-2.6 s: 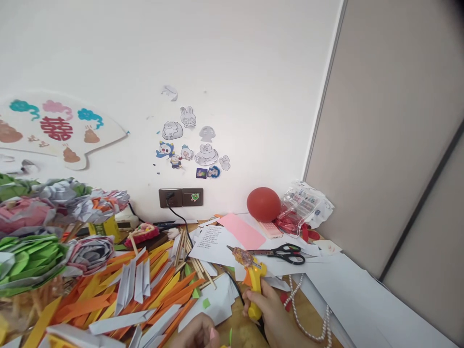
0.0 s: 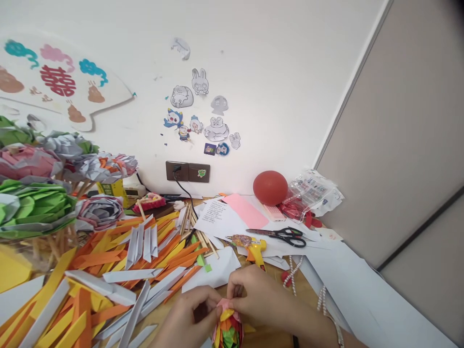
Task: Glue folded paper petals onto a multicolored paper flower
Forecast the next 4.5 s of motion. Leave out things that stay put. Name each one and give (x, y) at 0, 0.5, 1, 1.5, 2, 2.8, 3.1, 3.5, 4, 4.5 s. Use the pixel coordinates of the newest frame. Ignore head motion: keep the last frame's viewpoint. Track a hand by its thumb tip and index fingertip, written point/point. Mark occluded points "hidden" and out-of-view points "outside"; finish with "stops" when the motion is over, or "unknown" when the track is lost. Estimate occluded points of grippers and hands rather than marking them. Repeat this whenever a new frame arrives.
multicolored paper flower: (228, 328) (212, 292) (210, 300) (210, 301) (207, 298) (204, 293) (198, 296) (203, 292) (205, 294) (200, 284)
left hand: (228, 303)/(225, 316) (224, 315)/(213, 264) (222, 304)/(224, 281) (219, 302)/(223, 283) (214, 299)/(217, 281) (213, 295)/(214, 276) (210, 293)/(212, 284) (216, 295)/(210, 271) (215, 296)/(213, 280) (213, 289)/(206, 269)
right hand: (225, 305)/(230, 309) (222, 271)/(228, 268) (222, 281)/(224, 282) (226, 286)/(216, 290) (228, 294)/(212, 285) (229, 303)/(212, 296) (225, 307)/(207, 300) (228, 298)/(211, 295) (230, 292)/(214, 286) unknown

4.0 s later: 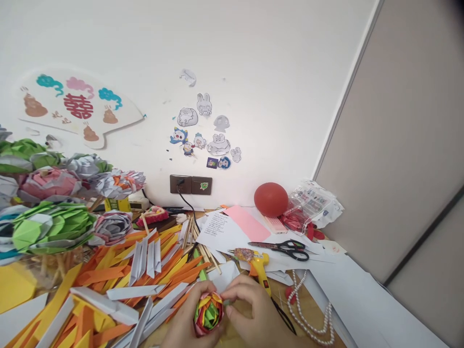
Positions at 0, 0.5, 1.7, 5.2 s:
yellow hot glue gun: (255, 261) hidden (251, 266) (261, 249)
multicolored paper flower: (209, 312) (204, 302) (197, 299) (208, 310)
left hand: (219, 315)/(217, 297) (217, 306)/(210, 286) (209, 297)/(198, 277) unknown

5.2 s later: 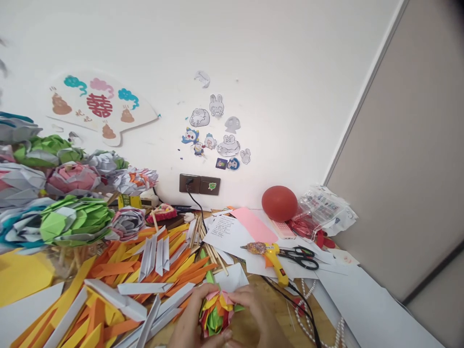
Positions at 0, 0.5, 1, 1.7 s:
multicolored paper flower: (216, 313) (218, 314) (220, 313) (231, 295)
right hand: (231, 347)/(230, 298) outside/(228, 300) (228, 329)/(230, 296) (233, 314)/(235, 287)

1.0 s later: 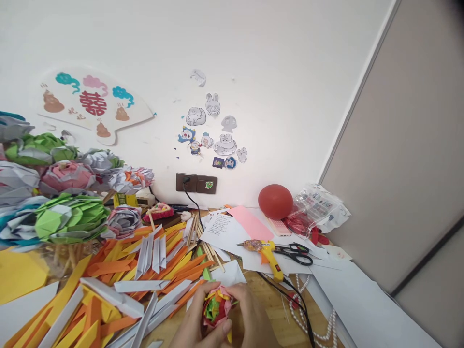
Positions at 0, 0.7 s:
multicolored paper flower: (216, 307) (227, 290)
left hand: (226, 314)/(220, 287) (217, 295)/(224, 273)
right hand: (224, 323)/(225, 291) (229, 308)/(230, 283)

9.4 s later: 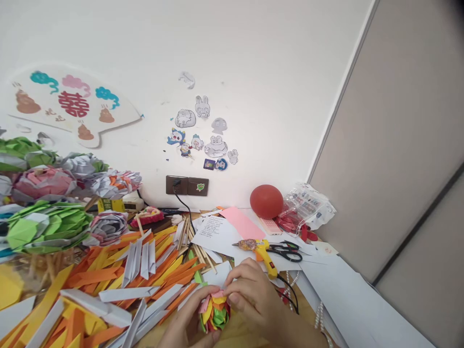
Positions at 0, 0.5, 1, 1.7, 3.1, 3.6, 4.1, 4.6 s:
yellow hot glue gun: (260, 250) (258, 248) (260, 240) (246, 262) (254, 251) (259, 245) (255, 248) (255, 250)
multicolored paper flower: (215, 312) (211, 302) (208, 293) (206, 294) hidden (207, 300) stops
right hand: (232, 296)/(221, 300) (258, 253)/(264, 246) (261, 252)/(268, 226) (253, 269)/(255, 247) (258, 259)/(263, 236) (260, 256)/(269, 234) (255, 257)/(264, 235) (256, 258)/(263, 236)

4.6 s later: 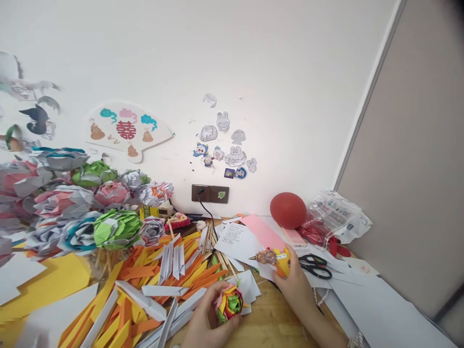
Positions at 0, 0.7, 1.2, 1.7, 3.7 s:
multicolored paper flower: (229, 304) (230, 300) (230, 303) (230, 307) (238, 344)
right hand: (279, 268)/(286, 245) (280, 268)/(285, 246) (280, 269)/(286, 245) (279, 267)/(289, 244) (240, 317)/(241, 320)

